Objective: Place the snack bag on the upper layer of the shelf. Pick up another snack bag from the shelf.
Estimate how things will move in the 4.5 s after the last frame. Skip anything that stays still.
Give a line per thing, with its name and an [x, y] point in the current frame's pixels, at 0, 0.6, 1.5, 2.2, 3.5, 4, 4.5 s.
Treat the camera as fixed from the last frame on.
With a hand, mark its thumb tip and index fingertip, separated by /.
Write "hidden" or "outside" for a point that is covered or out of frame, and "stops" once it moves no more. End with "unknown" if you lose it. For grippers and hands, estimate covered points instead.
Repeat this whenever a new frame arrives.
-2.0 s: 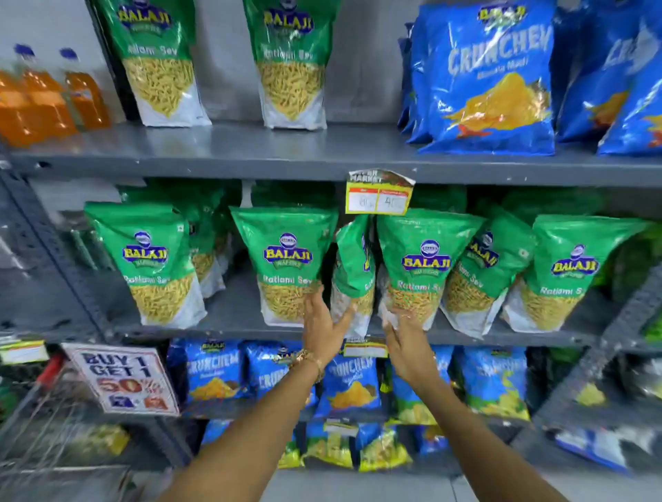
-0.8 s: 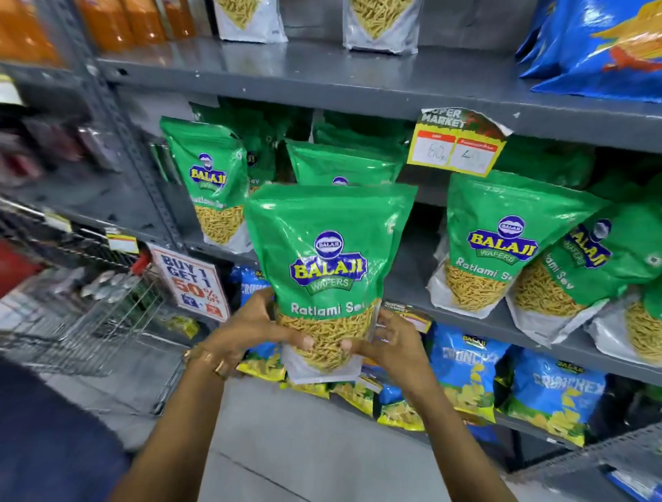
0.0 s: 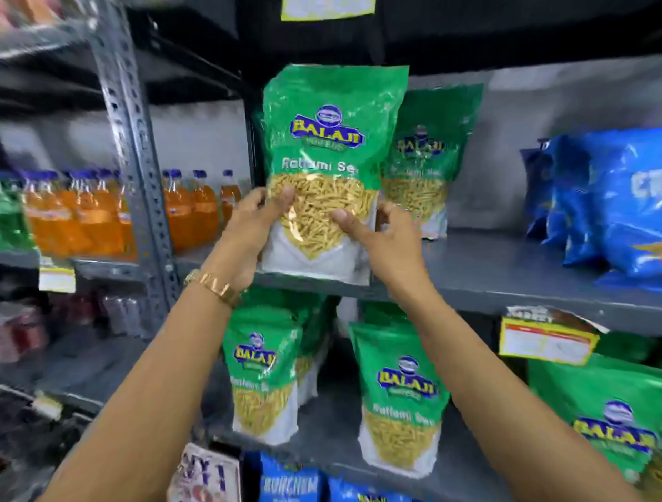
green Balaji Ratlami Sev bag: [326, 174] [271, 166] stops
green Balaji Ratlami Sev bag: outside outside outside outside outside outside [439, 164]
left hand: [297, 187]/[296, 193] [252, 190]/[254, 189] [290, 209]/[257, 183] outside/[634, 494] outside outside/[593, 166] [423, 207]/[410, 186]
right hand: [335, 212]/[347, 219] [278, 208]/[301, 193] [332, 217]/[350, 191] outside outside outside [456, 218]/[469, 186]

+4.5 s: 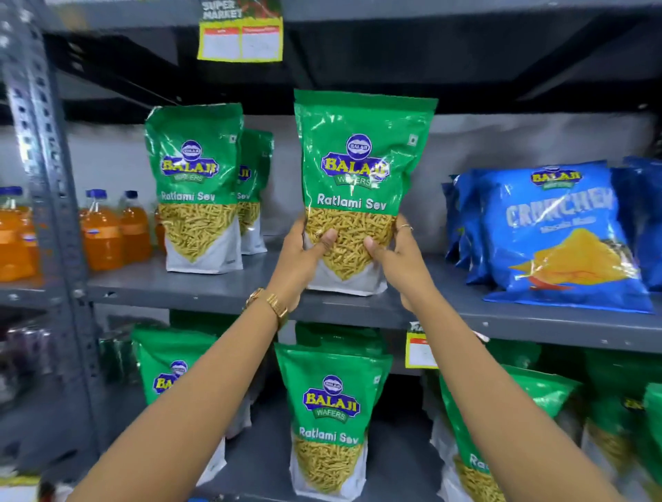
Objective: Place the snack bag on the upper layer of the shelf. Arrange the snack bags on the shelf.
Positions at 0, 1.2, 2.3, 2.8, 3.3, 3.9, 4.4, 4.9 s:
green Balaji Ratlami Sev bag: [355, 193] [340, 194] [336, 249] stops
green Balaji Ratlami Sev bag: [507, 435] [507, 435] [488, 441] [493, 445] [487, 446] stops
green Balaji Ratlami Sev bag: [647, 450] [647, 450] [647, 450] [647, 450] [647, 450] outside outside outside
left hand: [336, 231]/[326, 211] [320, 226]/[292, 209] [442, 422]/[465, 425] [430, 426]/[427, 413] outside/[620, 444] [612, 442]/[613, 443] [593, 446]/[585, 440] [549, 501]/[544, 480]
right hand: [366, 241]/[379, 213] [365, 225]/[387, 208] [521, 428]/[494, 426] [550, 434]/[521, 429] outside outside outside outside

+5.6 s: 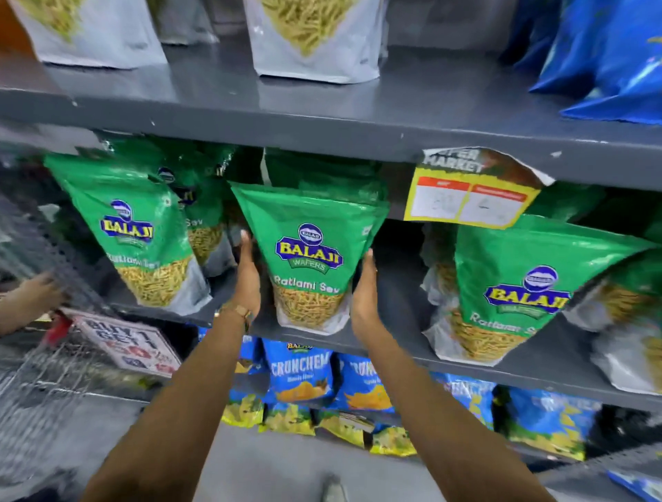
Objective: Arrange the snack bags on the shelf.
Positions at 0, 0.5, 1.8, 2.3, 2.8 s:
green Balaji Ratlami Sev bag: [137, 236] [137, 236] [158, 240] stops
left hand: [246, 236]/[276, 226] [269, 248]/[297, 248] [120, 225]/[161, 221] [126, 224]/[158, 223] [109, 226]/[152, 228]
right hand: [363, 252]/[358, 248] [355, 260]/[333, 260] [207, 228]/[210, 229] [202, 229]/[205, 228] [206, 237]/[221, 235]

